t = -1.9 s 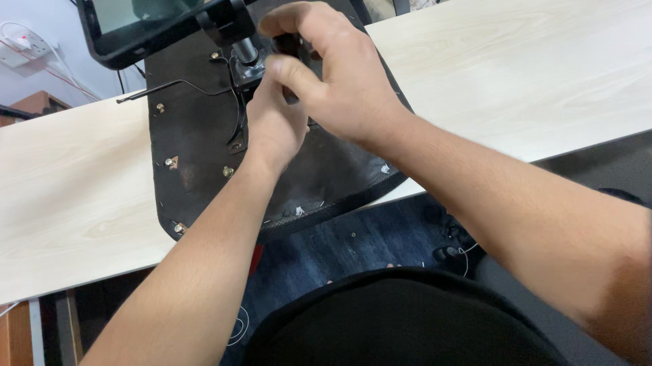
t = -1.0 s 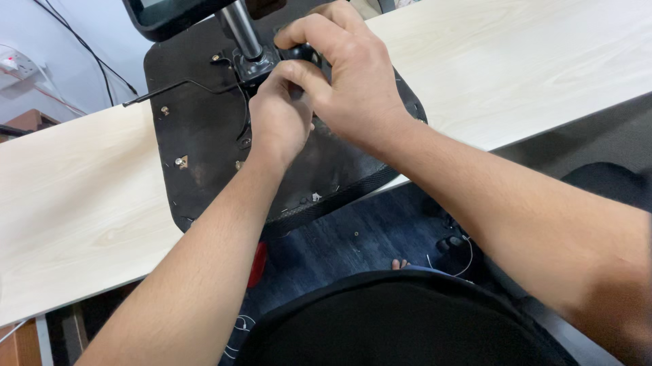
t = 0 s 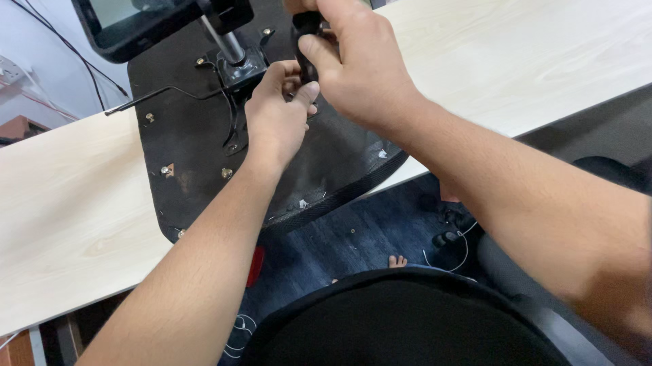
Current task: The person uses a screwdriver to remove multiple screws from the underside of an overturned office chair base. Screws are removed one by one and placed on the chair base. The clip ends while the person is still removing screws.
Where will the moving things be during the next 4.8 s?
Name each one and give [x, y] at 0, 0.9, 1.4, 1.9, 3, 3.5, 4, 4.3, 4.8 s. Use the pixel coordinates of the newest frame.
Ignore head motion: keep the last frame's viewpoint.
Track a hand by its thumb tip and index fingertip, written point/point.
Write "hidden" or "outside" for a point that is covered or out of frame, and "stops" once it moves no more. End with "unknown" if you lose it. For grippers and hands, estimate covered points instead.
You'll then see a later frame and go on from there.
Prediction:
left hand: [316, 87]/[306, 75] [323, 73]/[300, 64] [325, 73]/[302, 68] [318, 78]/[307, 69] [321, 69]/[302, 61] [319, 73]/[301, 62] [315, 70]/[306, 54] [314, 79]/[297, 62] [317, 79]/[299, 73]
right hand: [304, 36]/[296, 7] [300, 31]/[292, 16] [292, 22]/[286, 14] [299, 18]/[290, 5] [296, 29]/[283, 14] [294, 24]/[288, 15] [297, 25]/[281, 5] [291, 47]/[297, 23] [295, 38]/[291, 13]

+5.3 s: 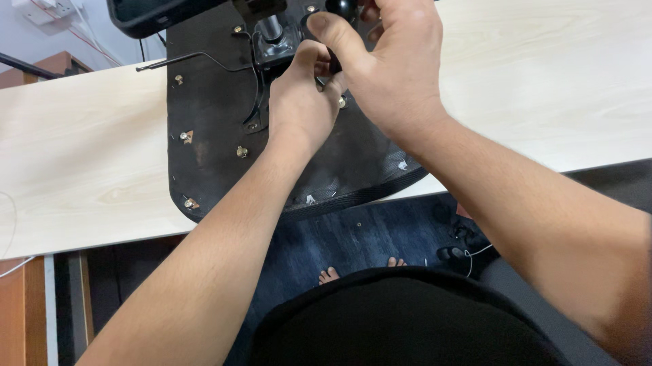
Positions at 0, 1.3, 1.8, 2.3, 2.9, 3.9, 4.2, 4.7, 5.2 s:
black-handled screwdriver: [335, 51] [334, 50] [330, 49] [337, 51] [344, 46] [335, 56] [327, 55] [337, 57] [344, 89]
left hand: [347, 77]/[329, 68] [341, 71]/[332, 58] [345, 69]/[333, 50] [348, 66]/[335, 48] [349, 67]/[341, 55] [345, 74]/[339, 55] [341, 74]/[337, 73] [344, 75]/[340, 60] [351, 90]/[350, 79]
right hand: [318, 20]/[338, 25] [324, 25]/[333, 27] [320, 33]/[323, 18] [327, 33]/[335, 28] [343, 9]/[343, 14] [329, 36]/[324, 25] [323, 50]/[321, 22] [341, 44]/[328, 23] [352, 95]/[338, 86]

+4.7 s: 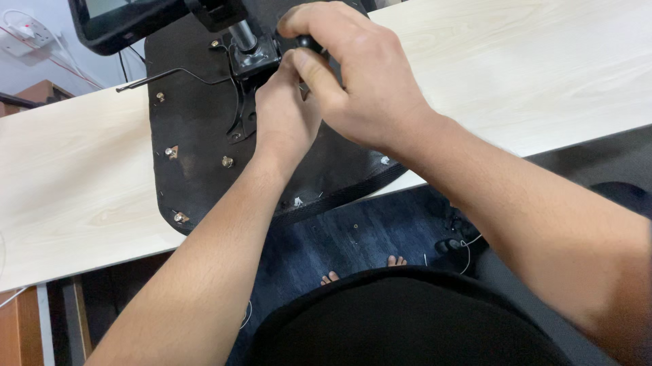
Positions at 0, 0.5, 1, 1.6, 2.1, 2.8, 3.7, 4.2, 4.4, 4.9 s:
black-handled screwdriver: [307, 65] [319, 96] [365, 49] [364, 51] [342, 50] [344, 57] [316, 38] [329, 38] [326, 41] [325, 45]
left hand: [319, 81]/[313, 66] [328, 95]/[326, 84] [308, 108]/[301, 82] [319, 108]/[320, 101] [315, 114]/[319, 101] [313, 124]/[319, 99] [318, 131]/[315, 98] stops
right hand: [305, 54]/[290, 34] [325, 102]/[310, 93] [393, 14]/[394, 33] [371, 11]/[379, 7] [330, 36]/[347, 10] [332, 41]/[352, 8] [312, 14]/outside [333, 9]/outside [324, 30]/outside [308, 26]/[307, 1]

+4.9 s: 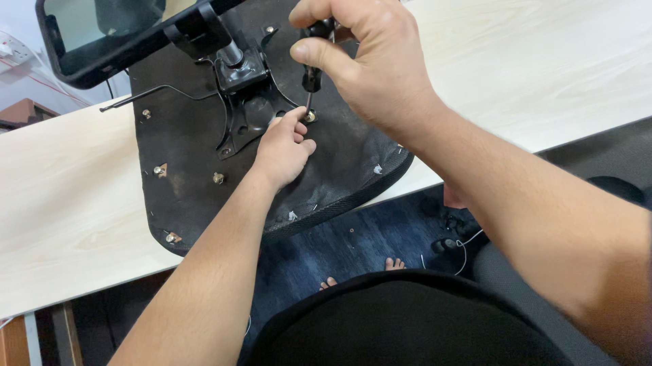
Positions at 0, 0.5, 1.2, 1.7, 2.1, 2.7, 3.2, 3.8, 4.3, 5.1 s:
black-handled screwdriver: [314, 63] [310, 63] [306, 65] [308, 59] [303, 65] [302, 65] [290, 66] [287, 72] [291, 69] [280, 77]
left hand: [311, 146]/[305, 110] [310, 139]/[305, 112] [317, 99]/[300, 103] [326, 85]/[308, 71] [326, 87]/[305, 77] [318, 90]/[302, 84] [315, 88]/[295, 87] [309, 91]/[288, 79] [313, 92]/[292, 81] [319, 97]/[286, 86]
right hand: [296, 45]/[293, 21] [301, 43]/[291, 27] [302, 57]/[292, 22] [322, 38]/outside [308, 46]/[293, 27] [298, 55]/[288, 21] [288, 48]/[287, 30] [267, 67]/[267, 30] [278, 65]/[275, 36] [316, 102]/[314, 27]

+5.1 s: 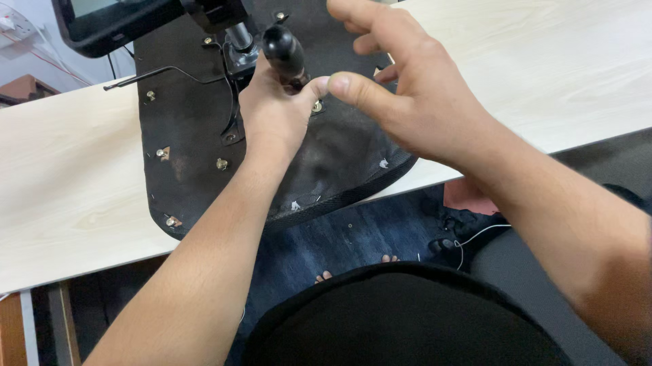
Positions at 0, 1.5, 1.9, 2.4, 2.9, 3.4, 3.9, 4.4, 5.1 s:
black-handled screwdriver: [289, 63] [324, 60] [320, 61] [316, 63] [313, 62] hidden hidden hidden hidden
left hand: [329, 85]/[295, 73] [634, 163]/[622, 51] outside outside outside [607, 230]/[634, 78] [451, 275]/[455, 124] [438, 238]/[436, 117] [498, 213]/[508, 101]
right hand: [331, 88]/[333, 10] [311, 70]/[306, 26] [305, 77]/[301, 34] [304, 77]/[298, 30] [298, 82]/[291, 34] [336, 53]/[342, 21] [352, 42]/[354, 12] [384, 42]/[382, 11] [390, 57]/[382, 30]

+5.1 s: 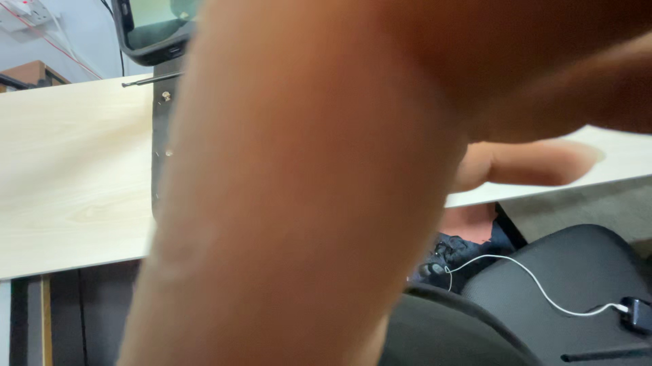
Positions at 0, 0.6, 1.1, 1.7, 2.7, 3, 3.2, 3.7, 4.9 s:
black-handled screwdriver: hidden [437, 63] [369, 62] [361, 57] [350, 52] [339, 51] [338, 53] [339, 56] [387, 54]
left hand: [487, 207]/[502, 110] [348, 134]/[345, 78] [326, 152]/[313, 108] [317, 146]/[315, 106] [323, 153]/[319, 119] [323, 154]/[317, 113] [324, 153]/[318, 115] [324, 154]/[317, 110] [320, 122]/[320, 110]
right hand: [399, 70]/[393, 45] [442, 49]/[432, 28] [357, 54]/[369, 23] [359, 42]/[379, 13] [348, 27]/outside [353, 20]/outside [339, 31]/[337, 3] [339, 34]/[332, 5] [409, 12]/[403, 16]

